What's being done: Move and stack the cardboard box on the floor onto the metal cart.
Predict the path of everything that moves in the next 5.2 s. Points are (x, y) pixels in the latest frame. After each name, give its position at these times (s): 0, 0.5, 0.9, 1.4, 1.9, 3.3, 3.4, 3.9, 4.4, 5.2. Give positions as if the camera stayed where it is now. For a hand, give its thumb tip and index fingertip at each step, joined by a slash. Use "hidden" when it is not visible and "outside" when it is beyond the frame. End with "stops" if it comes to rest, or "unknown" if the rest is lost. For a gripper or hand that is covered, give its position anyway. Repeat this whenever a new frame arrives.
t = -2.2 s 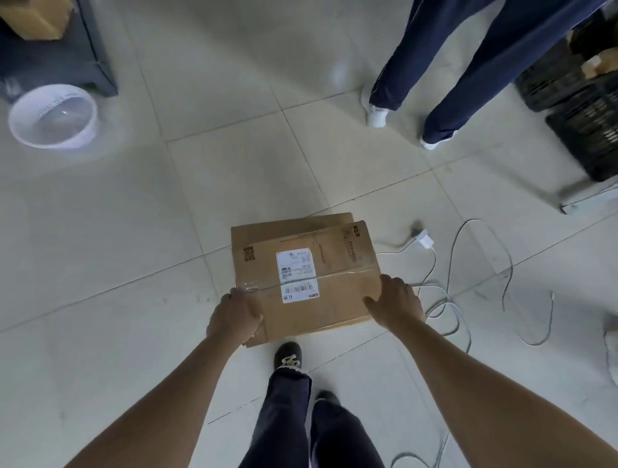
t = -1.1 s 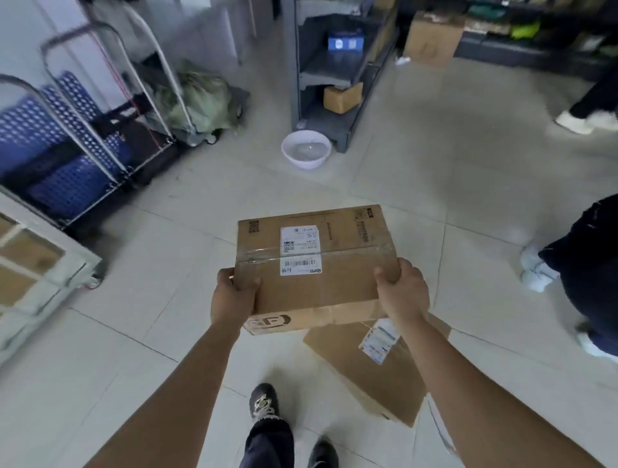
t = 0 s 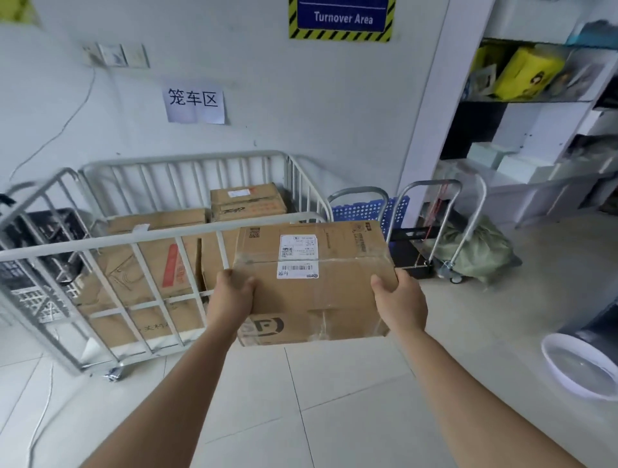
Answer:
small flat cardboard box with clear tape: (313, 280) (251, 217) (193, 191) (142, 173) (137, 182) (161, 247) (162, 247) (173, 242) stops
left hand: (251, 274)/(231, 265) (197, 220)/(175, 221) (141, 194)/(123, 196) (93, 175)/(78, 175) (104, 188)/(89, 192) (139, 251)/(132, 239) (140, 252)/(135, 240) (148, 249)/(148, 236) (149, 243)/(152, 238) (196, 179)/(205, 172)
right hand: (377, 274)/(386, 275) (297, 200)/(305, 201) (233, 175)/(245, 176) (181, 163)/(191, 166) (171, 173)/(180, 175) (177, 238)/(189, 238) (178, 235)/(186, 236) (182, 233)/(192, 228) (181, 231)/(192, 227) (220, 184)/(233, 180)

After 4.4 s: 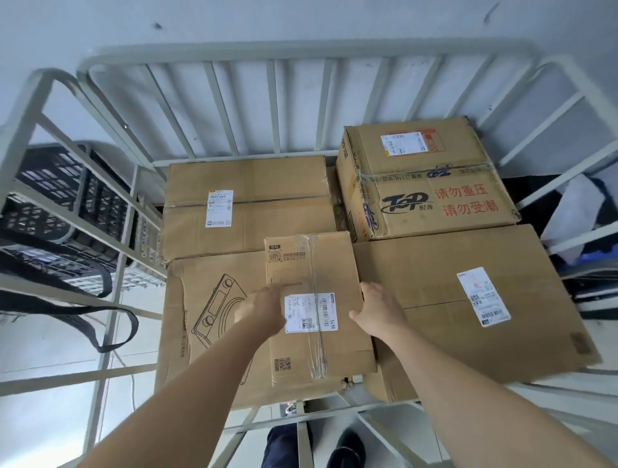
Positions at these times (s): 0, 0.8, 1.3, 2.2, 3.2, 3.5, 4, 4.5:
left hand: (277, 319)/(274, 290) (597, 370)/outside unknown
right hand: (350, 308)/(362, 285) outside unknown

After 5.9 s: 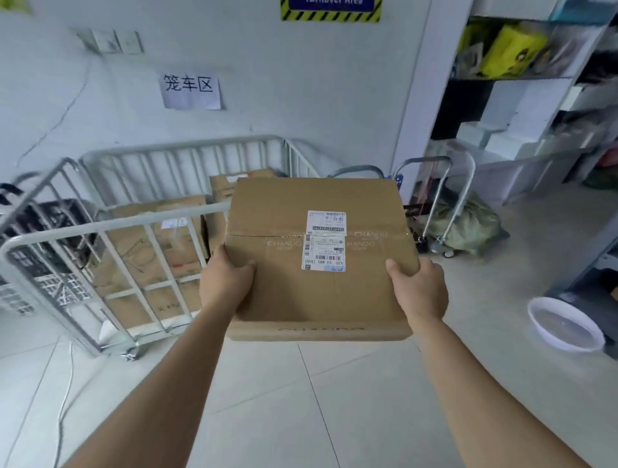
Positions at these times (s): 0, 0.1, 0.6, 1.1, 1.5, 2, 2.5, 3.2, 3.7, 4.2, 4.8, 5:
wide CHANDO cardboard box: (321, 255) (289, 242) (198, 188) (152, 158) (135, 147) (141, 145) (176, 148) (231, 158) (241, 168) stops
left hand: (252, 258)/(230, 245) (220, 246)/(200, 237) (136, 198)/(110, 195) (96, 165)/(76, 166) (87, 150)/(67, 150) (102, 147)/(87, 149) (141, 148)/(130, 148) (205, 160)/(195, 161) (219, 173)/(207, 171) (220, 174)/(208, 171) (221, 164)/(218, 163) (223, 153)/(221, 152)
right hand: (392, 258)/(407, 266) (356, 240)/(370, 248) (251, 176)/(266, 180) (201, 148)/(215, 153) (180, 138)/(193, 144) (180, 136)/(193, 140) (207, 139)/(218, 143) (254, 152)/(262, 155) (261, 166)/(270, 167) (264, 165)/(272, 161) (260, 160)/(266, 158) (263, 153)/(268, 151)

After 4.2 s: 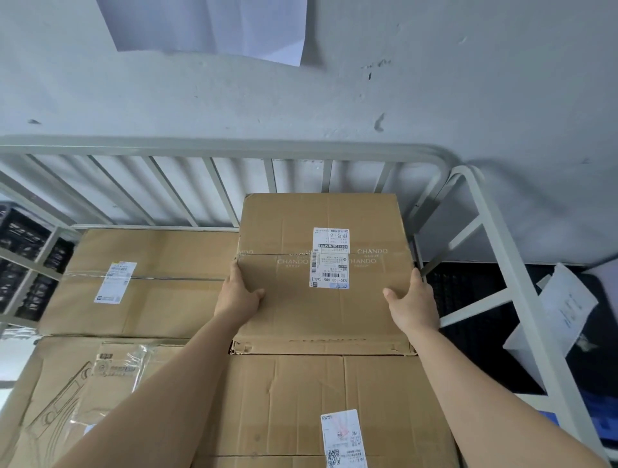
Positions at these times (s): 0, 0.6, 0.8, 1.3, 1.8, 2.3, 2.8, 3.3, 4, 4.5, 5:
wide CHANDO cardboard box: (323, 271) (331, 295) stops
left hand: (262, 288)/(234, 261) (256, 324)/(249, 305) (258, 346)/(257, 322) outside unknown
right hand: (388, 286)/(416, 266) (388, 345)/(409, 322) (422, 409)/(441, 383) unknown

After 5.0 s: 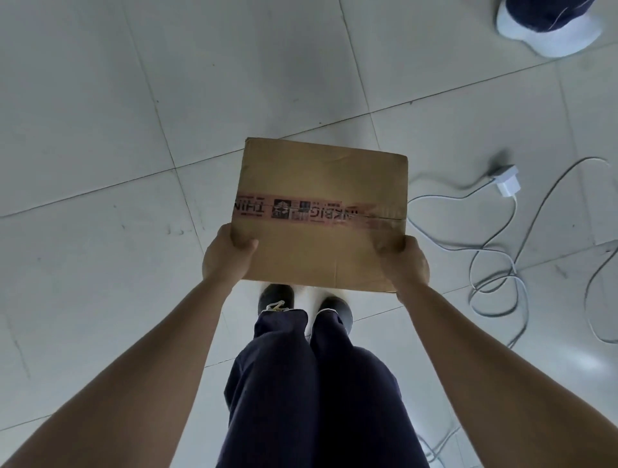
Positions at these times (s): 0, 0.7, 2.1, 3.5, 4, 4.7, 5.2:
cardboard box with red printed tape: (320, 215) (136, 182) hidden hidden hidden outside outside

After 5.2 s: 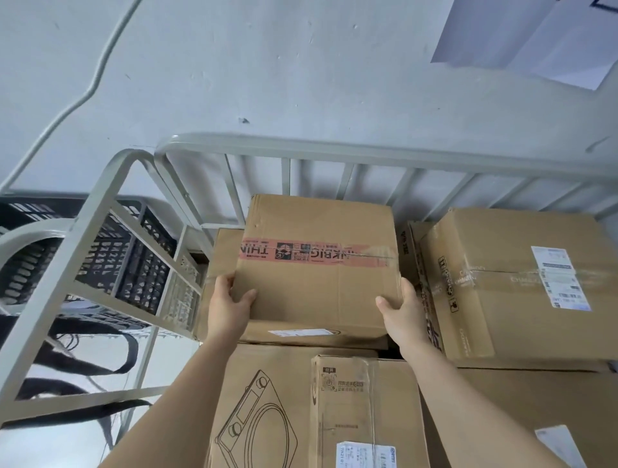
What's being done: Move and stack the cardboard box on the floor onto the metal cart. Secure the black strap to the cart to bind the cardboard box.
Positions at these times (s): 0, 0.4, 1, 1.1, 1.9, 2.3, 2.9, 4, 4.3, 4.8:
black strap with hooks: (53, 371) (53, 371) (53, 371) (53, 371) (53, 371) (53, 371) (7, 361) outside hidden hidden
left hand: (252, 290)/(238, 275) (254, 293)/(234, 277) (240, 348)/(228, 322) (219, 367)/(209, 340) outside outside outside unknown
right hand: (380, 295)/(402, 276) (380, 297)/(404, 274) (355, 343)/(364, 306) (347, 355)/(352, 320) outside outside outside unknown

